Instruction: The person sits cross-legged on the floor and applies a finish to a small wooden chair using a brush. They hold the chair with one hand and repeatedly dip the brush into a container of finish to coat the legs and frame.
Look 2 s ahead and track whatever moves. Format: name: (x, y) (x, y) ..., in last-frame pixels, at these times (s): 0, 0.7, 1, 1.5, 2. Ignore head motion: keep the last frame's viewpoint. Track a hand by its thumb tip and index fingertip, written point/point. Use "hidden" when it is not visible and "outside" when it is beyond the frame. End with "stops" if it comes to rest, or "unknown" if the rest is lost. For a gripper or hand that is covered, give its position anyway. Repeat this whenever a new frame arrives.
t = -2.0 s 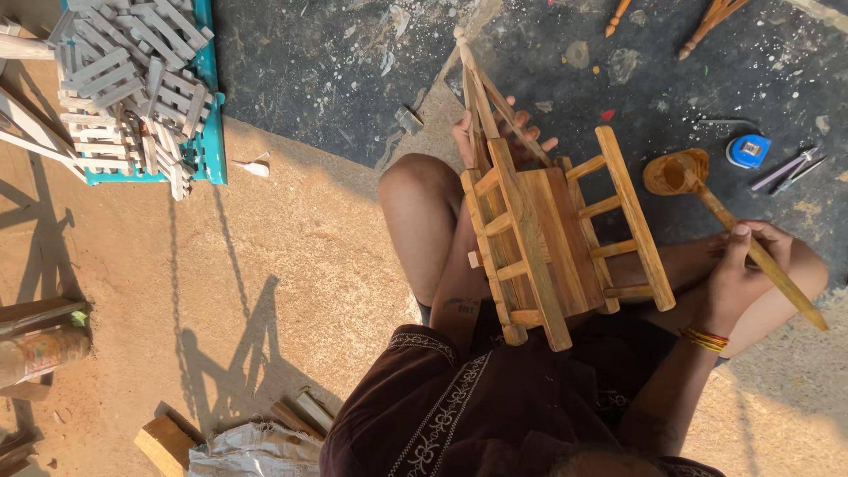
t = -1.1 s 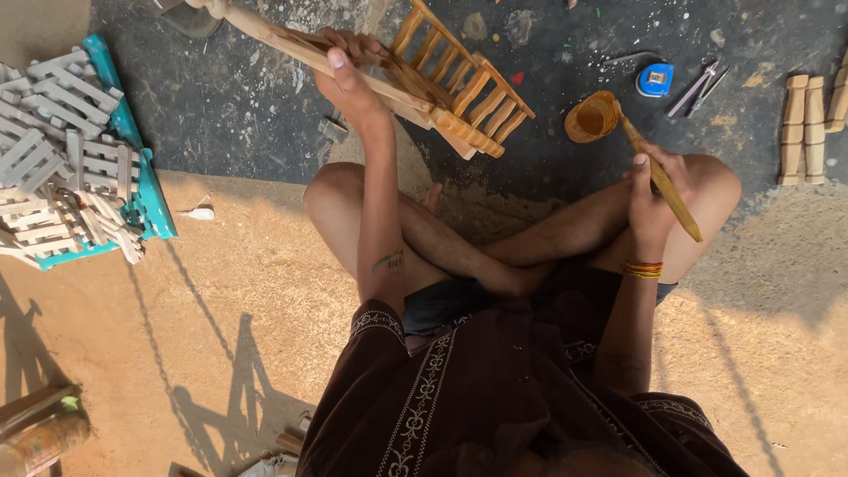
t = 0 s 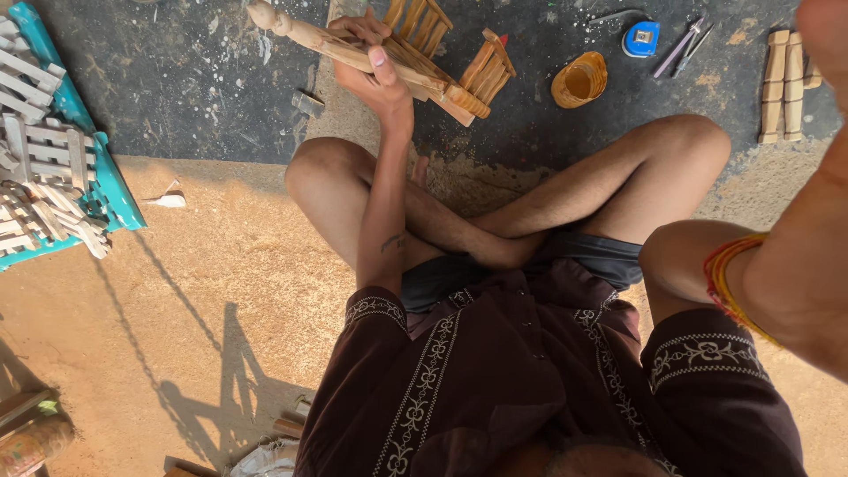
left hand: (379, 54)/(370, 33) (373, 43)/(360, 25) (368, 42)/(361, 30) stops
right hand: (798, 182)/(767, 69) (668, 203)/(609, 105) (666, 215)/(604, 117) (698, 163)/(607, 62) (665, 100)/(571, 25)

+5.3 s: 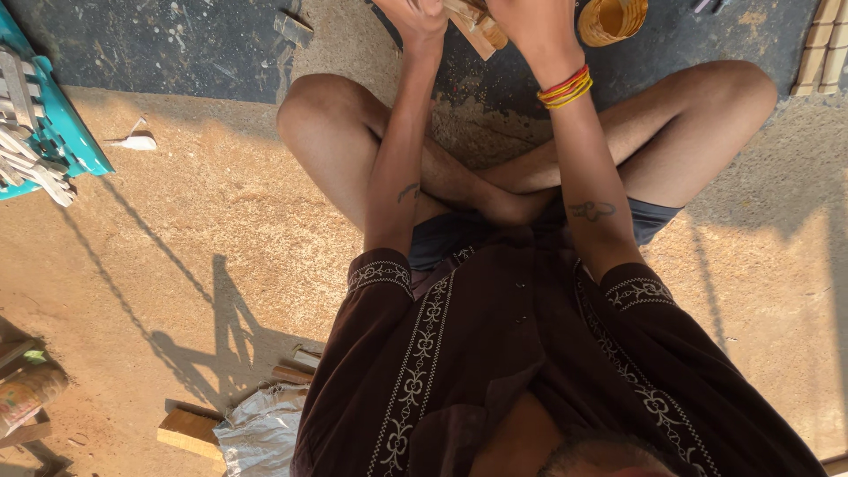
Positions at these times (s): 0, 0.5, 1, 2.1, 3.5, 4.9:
long wooden-handled brush: hidden hidden outside outside outside (601, 10)

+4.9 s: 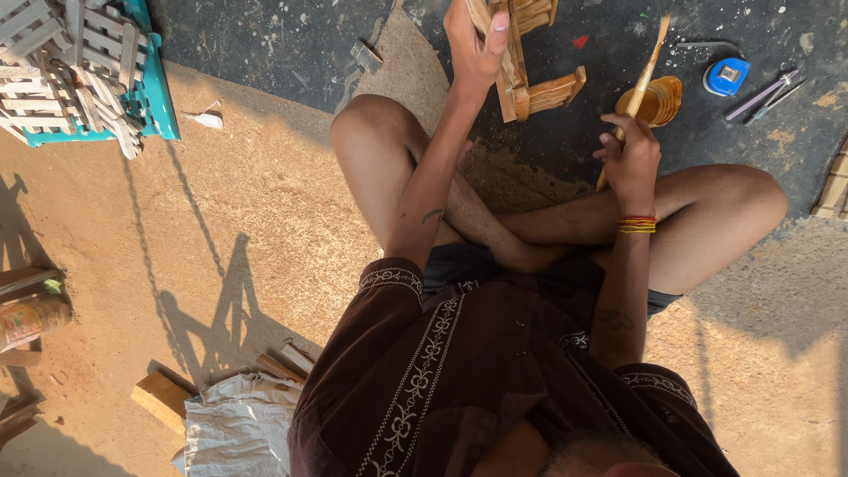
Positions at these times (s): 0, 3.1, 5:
small wooden chair-like frame: (519, 56) (470, 79) (524, 67)
long wooden-handled brush: (633, 103) (764, 130) (630, 74)
left hand: (504, 16)/outside (301, 26)/(305, 9) (338, 9)/outside
right hand: (608, 134)/(607, 116) (750, 112)/(738, 119) (589, 40)/(594, 52)

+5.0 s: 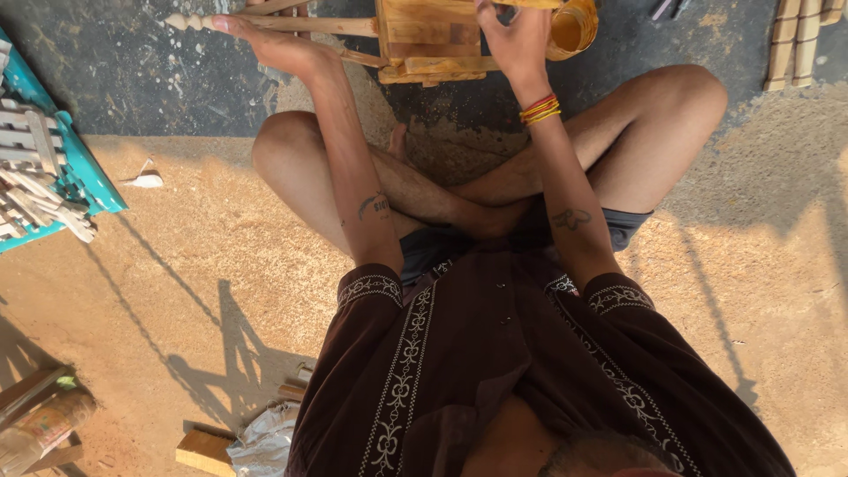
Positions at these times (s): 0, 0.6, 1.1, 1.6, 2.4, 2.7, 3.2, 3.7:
small wooden chair-like frame: (424, 29) (418, 17) (424, 20) outside outside outside outside outside
long wooden-handled brush: (527, 4) outside outside outside outside outside outside outside
left hand: (209, 31)/outside (233, 40)/(271, 7) (276, 6)/(316, 21) (294, 34)/(333, 23) (479, 151)/(470, 105) (470, 131)/(480, 130) (450, 124)/(464, 136) (456, 127)/(469, 130)

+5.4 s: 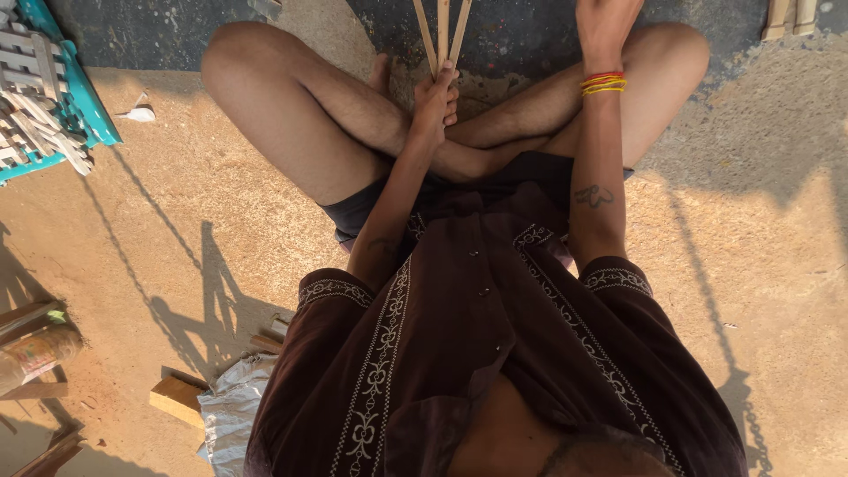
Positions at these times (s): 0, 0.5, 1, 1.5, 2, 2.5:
small wooden chair-like frame: (443, 24) outside outside outside (414, 18) (422, 38)
left hand: (449, 57)/(460, 73) (454, 56)/(464, 79) (422, 44)/(436, 65) (427, 65)/(444, 61) (422, 66)/(439, 59) (435, 85)/(440, 71)

